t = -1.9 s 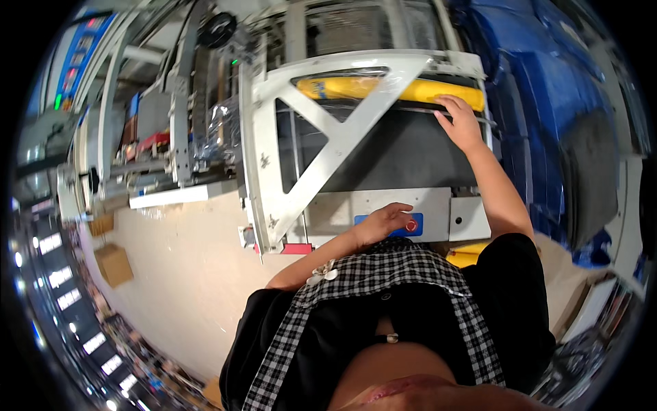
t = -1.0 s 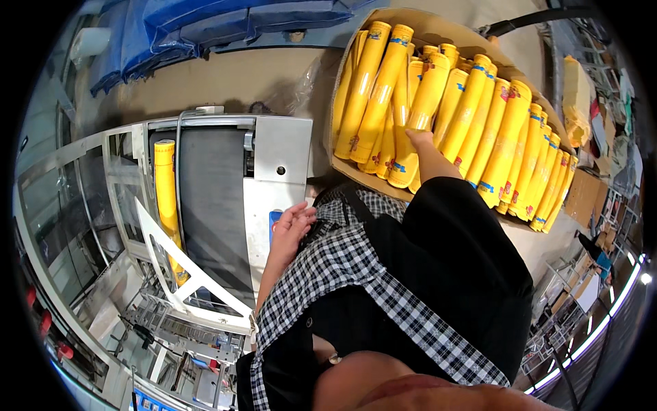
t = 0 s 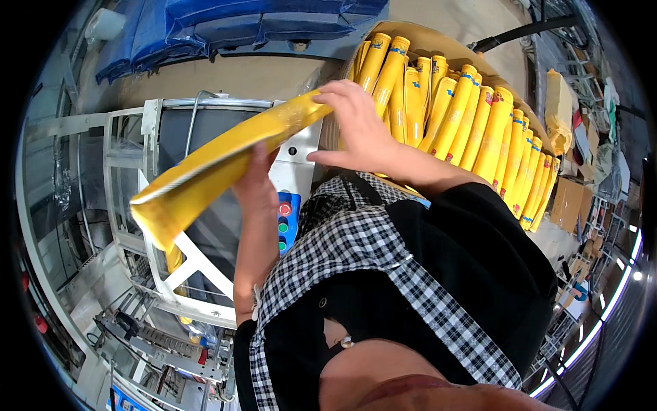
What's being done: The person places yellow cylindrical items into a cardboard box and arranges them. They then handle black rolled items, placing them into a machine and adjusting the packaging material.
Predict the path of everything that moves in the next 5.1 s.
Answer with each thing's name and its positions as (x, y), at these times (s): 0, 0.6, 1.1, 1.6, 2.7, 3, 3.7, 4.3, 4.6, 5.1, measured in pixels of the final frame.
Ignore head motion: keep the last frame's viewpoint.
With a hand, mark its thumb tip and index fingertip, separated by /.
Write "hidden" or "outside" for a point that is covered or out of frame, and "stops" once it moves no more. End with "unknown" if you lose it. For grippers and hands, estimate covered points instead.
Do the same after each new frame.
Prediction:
yellow rolled mat: (231, 154) (236, 117) (203, 143) (205, 188) (202, 239) (201, 234) (211, 215) (212, 333) stops
yellow rolled mat: (386, 84) (386, 84) (386, 84) (386, 84) (386, 84) (386, 84) (386, 84) (386, 84) (437, 149) (429, 194)
left hand: (258, 137)/(246, 126) (265, 226)/(272, 210) (306, 274)/(309, 253) (336, 265)/(342, 248) (343, 262)/(347, 246) (339, 262)/(345, 247) (341, 262)/(345, 247) (353, 247)/(357, 233) (339, 250)/(343, 240) (368, 240)/(366, 219)
right hand: (313, 142)/(314, 107) (272, 112)/(246, 89) (226, 121)/(187, 124) (259, 121)/(245, 110) (223, 160)/(203, 151) (219, 164)/(200, 154) (225, 169)/(201, 158) (473, 155)/(490, 160) (422, 140)/(445, 145) (444, 164)/(436, 156)

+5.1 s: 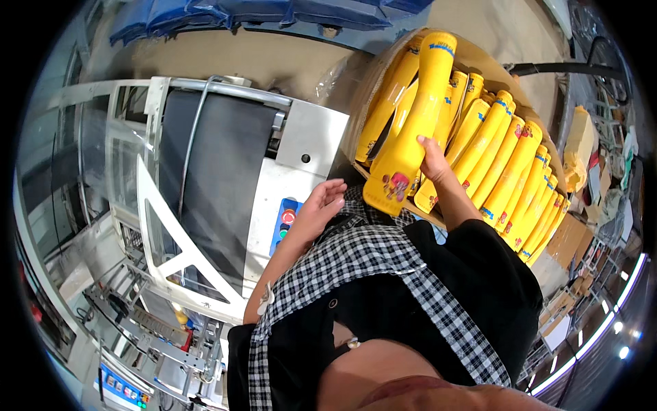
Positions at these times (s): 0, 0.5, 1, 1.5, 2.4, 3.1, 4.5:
yellow rolled mat: (418, 123) (257, 165) (236, 81) (173, 313) stops
yellow rolled mat: (477, 143) hidden hidden hidden (444, 146) (441, 143) (368, 106)
black smartphone: hidden hidden hidden hidden hidden (285, 197) (330, 218)
left hand: (343, 200)/(340, 181) (294, 172)/(281, 154) (297, 206)/(288, 189) (333, 213)/(335, 202) (311, 213)/(310, 212) (244, 177)/(305, 173) (331, 232)/(332, 222)
right hand: (417, 135)/(408, 129) (322, 165)/(305, 131) (264, 62)/(234, 54) (242, 119)/(236, 112) (431, 160)/(455, 164) (430, 147)/(453, 158) (391, 143)/(381, 125)

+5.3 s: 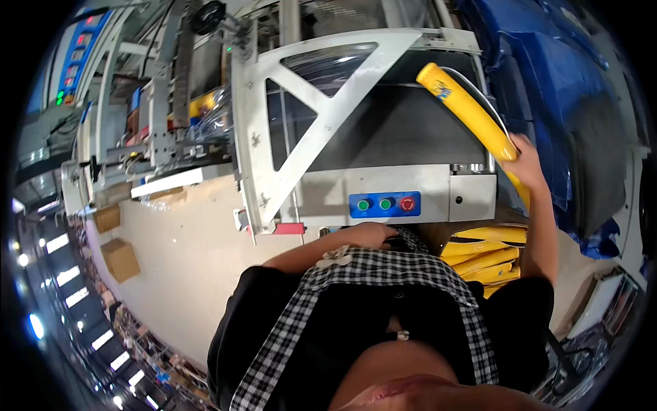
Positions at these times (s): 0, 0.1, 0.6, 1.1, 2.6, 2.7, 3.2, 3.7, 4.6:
yellow rolled mat: (485, 127) (487, 114) (460, 80) (395, 65) (395, 65) (395, 65) (395, 65) (395, 65) hidden
yellow rolled mat: hidden hidden hidden (468, 296) (406, 171) (409, 142) (437, 128) (459, 60) (330, 29)
left hand: (387, 248)/(395, 235) (395, 249)/(402, 234) (402, 248)/(412, 234) (418, 253)/(426, 243) (536, 261)/(536, 242) (521, 209)/(516, 205) (410, 97)/(422, 107) (362, 135)/(378, 138) (453, 220)/(451, 219)
right hand: (503, 163)/(504, 138) (508, 142)/(506, 116) (441, 88)/(441, 67) (482, 287)/(487, 298) (516, 281)/(512, 244) (488, 253)/(501, 219) (452, 153)/(476, 127) (460, 52)/(458, 22) (450, 289)/(445, 307)

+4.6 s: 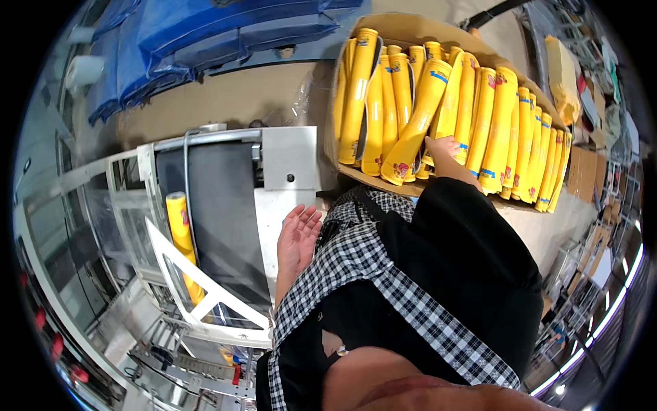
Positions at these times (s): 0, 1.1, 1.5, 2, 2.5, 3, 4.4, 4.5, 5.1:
yellow rolled mat: (446, 115) (208, 280) (217, 301) (223, 293) (223, 275) (188, 238) (165, 257) stops
left hand: (293, 221)/(300, 210) (239, 266)/(231, 245) (238, 291)/(235, 271) (247, 288)/(245, 264) (261, 273)/(259, 252) (260, 276)/(263, 256) outside outside (286, 259)/(289, 266)
right hand: (424, 142)/(449, 144) (269, 251)/(245, 233) (270, 273)/(246, 257) (276, 263)/(254, 248) (266, 245)/(242, 232) (226, 196)/(197, 185) (405, 213)/(410, 211) (425, 234)/(440, 226) (405, 240)/(425, 219)

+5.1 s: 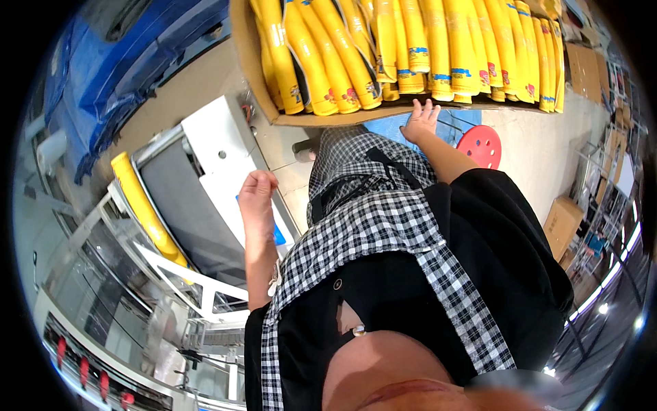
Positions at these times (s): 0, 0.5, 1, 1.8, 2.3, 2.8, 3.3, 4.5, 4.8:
bunch of yellow rolled mats: (421, 41) (421, 41) (420, 32) (413, 40) (414, 40) (411, 41) (388, 46) (421, 29) (421, 29)
red round stool: (478, 150) (478, 150) (478, 150) (478, 150) (478, 150) (478, 150) (478, 150) (465, 167) (453, 168)
left hand: (264, 170)/(270, 178) (353, 107)/(349, 99) (389, 30)/(371, 32) (395, 41)/(382, 40) (385, 33)/(378, 40) (381, 37)/(372, 38) (379, 54)/(363, 40) (421, 116)/(427, 95) (417, 130)/(417, 108)
right hand: (403, 127)/(417, 100) (451, 97)/(459, 90) (454, 26)/(459, 34) (456, 27)/(462, 35) (457, 30)/(454, 36) (452, 30)/(448, 36) (412, 46)/(425, 28) (461, 179)/(457, 188) (448, 182)/(438, 178)

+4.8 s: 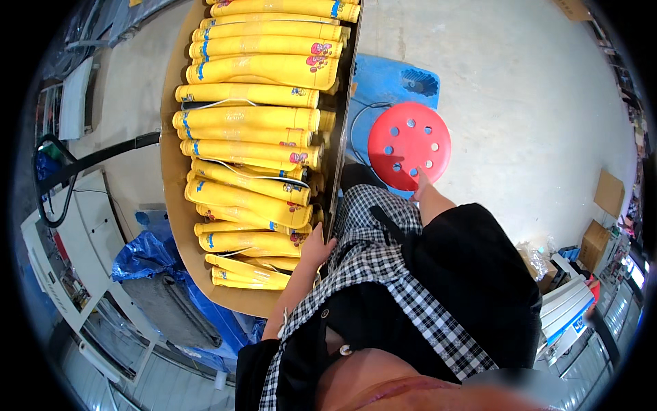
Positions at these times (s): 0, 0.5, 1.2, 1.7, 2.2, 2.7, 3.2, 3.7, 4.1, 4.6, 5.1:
red round stool: (409, 146) (416, 96) (442, 4) (398, 7) outside stops
bunch of yellow rolled mats: (272, 31) (272, 31) (272, 31) (272, 31) (288, 33) (287, 49) (284, 47) (283, 50) (250, 112) (252, 273) (245, 269)
left hand: (333, 239)/(318, 221) (326, 239)/(316, 227) (314, 176)/(307, 174) (329, 119)/(317, 120) (280, 78)/(259, 105) (268, 69)/(268, 79) (246, 77)/(258, 76) (241, 80)/(257, 79) (230, 178)/(242, 162) (258, 292)/(256, 298) (269, 284)/(264, 297)
right hand: (419, 165)/(412, 172) (431, 121)/(430, 121) (452, 15)/(454, 18) (412, 23)/(406, 27) outside (282, 7)/(290, 20) outside/(277, 15) (295, 8)/(291, 24) (271, 55)/(270, 65) (255, 258)/(242, 240) (269, 179)/(263, 177)

